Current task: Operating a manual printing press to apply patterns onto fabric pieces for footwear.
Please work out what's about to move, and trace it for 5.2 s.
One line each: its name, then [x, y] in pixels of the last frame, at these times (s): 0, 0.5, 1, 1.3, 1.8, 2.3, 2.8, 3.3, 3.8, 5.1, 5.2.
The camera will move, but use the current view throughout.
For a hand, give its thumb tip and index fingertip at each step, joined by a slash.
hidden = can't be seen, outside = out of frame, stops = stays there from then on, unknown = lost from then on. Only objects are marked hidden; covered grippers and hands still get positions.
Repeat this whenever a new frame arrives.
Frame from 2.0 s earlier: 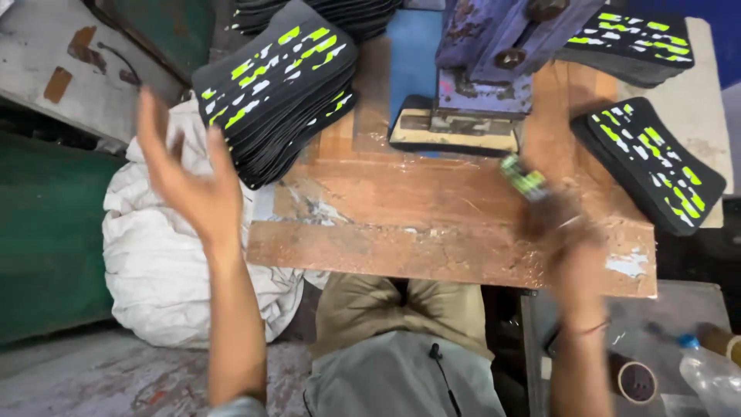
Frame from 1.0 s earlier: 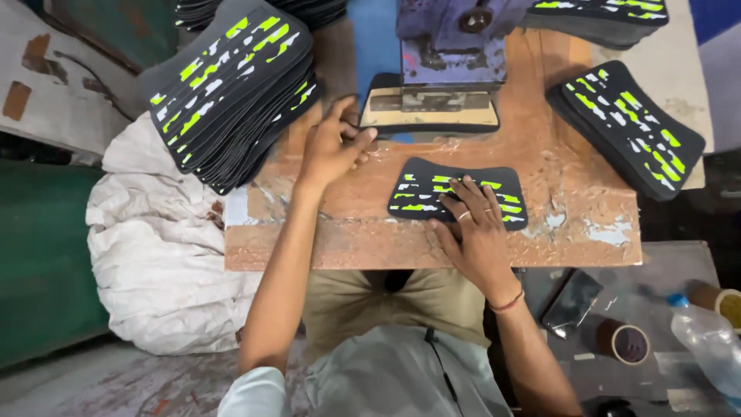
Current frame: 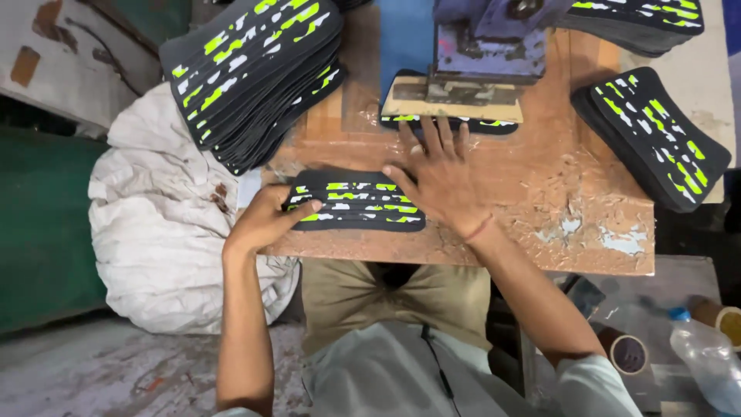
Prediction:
black fabric piece with green and white pattern: [355, 200] [354, 202] [255, 46] [255, 46] [255, 46] [255, 46] [255, 46] [255, 46] [255, 46] hidden hidden
black fabric piece with green and white pattern: [449, 124] [453, 124] [453, 124] [453, 124] [453, 124] [440, 120] [356, 209] [349, 198] [289, 114] [247, 56] [247, 56]
black fabric piece with green and white pattern: [656, 134] [656, 134] [659, 108] [476, 193] [470, 189] [468, 189] [450, 129] [451, 125] [451, 125] [451, 125] [452, 117]
black fabric piece with green and white pattern: hidden hidden hidden [654, 132] [654, 132] [654, 132] [654, 132] [654, 132] [654, 132] [475, 197] [477, 195]
left hand: [318, 208]/[317, 204] [315, 212]/[313, 207] [201, 72]/[133, 20] [339, 174]/[329, 147] [359, 161]/[343, 127] [393, 129]/[389, 104] [316, 216]/[316, 213] [312, 208]/[309, 208] [242, 149]/[236, 143] [393, 124]/[379, 91] [398, 120]/[391, 91]
right hand: [390, 170]/[407, 125] [429, 231]/[440, 191] [619, 151]/[673, 124] [487, 222]/[498, 193] [445, 220]/[458, 190] [419, 242]/[437, 197] [400, 172]/[417, 124] [426, 224]/[436, 184] [515, 207]/[541, 184] [442, 224]/[450, 197] [438, 229]/[448, 199]

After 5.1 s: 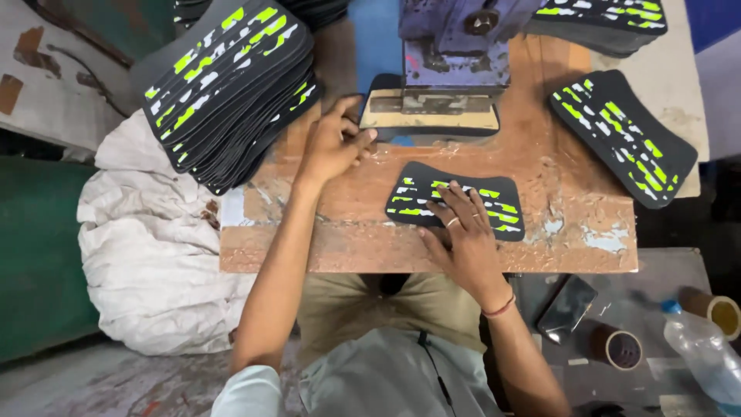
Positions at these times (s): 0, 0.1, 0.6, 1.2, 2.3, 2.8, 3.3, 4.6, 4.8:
black fabric piece with green and white pattern: [431, 132] [429, 125] [332, 215] [335, 209] [219, 61] stops
black fabric piece with green and white pattern: [454, 203] [456, 201] [463, 140] [428, 136] [428, 136] [428, 136] [425, 120] [335, 213] [259, 96]
black fabric piece with green and white pattern: [622, 136] [622, 136] [622, 136] [622, 136] [453, 199] [450, 199] [454, 193] [428, 133] [428, 133]
left hand: [373, 133]/[358, 101] [378, 129]/[370, 101] [292, 231]/[291, 227] [296, 223]/[296, 218] [326, 193]/[315, 163] [343, 162]/[321, 127] [377, 135]/[374, 110] [294, 216]/[294, 209] [212, 147]/[201, 136]
right hand: [423, 231]/[430, 204] [420, 236]/[428, 205] [396, 183]/[413, 134] [408, 238]/[415, 197] [433, 231]/[449, 191] [427, 228]/[436, 199] [405, 250]/[427, 203] [411, 236]/[420, 196] [419, 232]/[426, 194]

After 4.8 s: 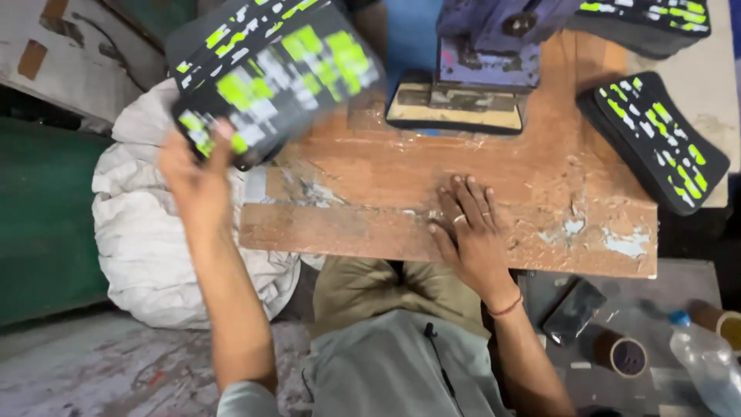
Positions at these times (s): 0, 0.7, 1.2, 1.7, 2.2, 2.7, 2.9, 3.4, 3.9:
black fabric piece with green and white pattern: [281, 83] [248, 61] [248, 61] [248, 61] [248, 61] [248, 61] [248, 61] hidden hidden
black fabric piece with green and white pattern: [454, 127] [454, 127] [454, 127] [433, 125] [342, 215] [341, 216] [344, 217] [244, 55] [244, 55]
black fabric piece with green and white pattern: [656, 139] [488, 192] [472, 197] [466, 194] [445, 133] stops
black fabric piece with green and white pattern: hidden [644, 141] [644, 141] [644, 141] [644, 141] [644, 141] [644, 141] [644, 141] [556, 154]
left hand: [231, 132]/[220, 121] [343, 182]/[335, 160] [357, 148]/[337, 115] [394, 139]/[392, 113] [304, 222]/[304, 219] [303, 226]/[305, 214] [303, 224]/[306, 214] [196, 79]/[125, 22] [477, 309]/[485, 263]
right hand: [433, 230]/[442, 193] [475, 224]/[480, 198] [448, 224]/[463, 195] [415, 249]/[435, 203] [397, 173]/[415, 124] [409, 228]/[422, 182] [419, 239]/[431, 196] [440, 240]/[450, 198] [567, 187]/[569, 165]

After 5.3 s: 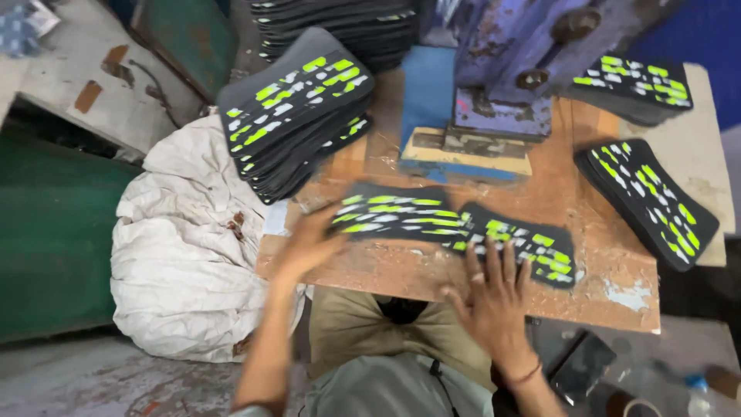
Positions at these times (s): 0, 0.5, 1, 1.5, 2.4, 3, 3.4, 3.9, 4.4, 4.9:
black fabric piece with green and white pattern: [396, 213] [355, 235] [353, 232] [318, 155] [290, 96] stops
black fabric piece with green and white pattern: [513, 246] [466, 178] [464, 181] [464, 181] [464, 181] [464, 179] [459, 177] [351, 236] [350, 234] [320, 168]
black fabric piece with green and white pattern: [651, 199] [651, 199] [651, 199] [651, 199] [513, 241] [509, 251] [495, 232] [462, 178] [454, 175] [454, 175]
left hand: [346, 234]/[353, 209] [320, 241]/[321, 240] [319, 239]/[320, 233] [277, 176]/[268, 169] [372, 223]/[366, 202] [408, 174]/[401, 143] [401, 189]/[403, 169] [317, 248]/[311, 253] [316, 246]/[309, 246] [282, 190]/[275, 178]
right hand: [443, 284]/[473, 240] [399, 206]/[419, 168] [426, 260]/[439, 221] [555, 239]/[590, 214] [456, 263]/[470, 233] [455, 267]/[470, 239] [440, 280]/[460, 242] [404, 205]/[427, 168] [412, 231]/[423, 194] [429, 264]/[435, 237]

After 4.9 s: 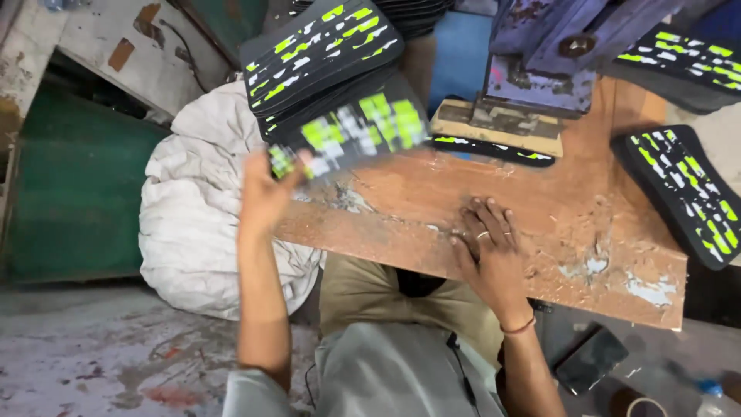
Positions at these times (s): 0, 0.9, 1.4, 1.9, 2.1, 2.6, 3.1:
black fabric piece with green and white pattern: [347, 133] [338, 55] [313, 65] stops
left hand: [307, 154]/[301, 142] [321, 117]/[287, 24] [376, 205]/[371, 182] [376, 204]/[372, 185] [372, 203]/[366, 184] [368, 204]/[361, 186] [367, 203]/[358, 186]
right hand: [454, 240]/[463, 214] [455, 237]/[466, 209] [467, 240]/[471, 237] [469, 242]/[468, 255] [474, 259]/[478, 271] [466, 270]/[478, 279] [479, 280]/[485, 280]

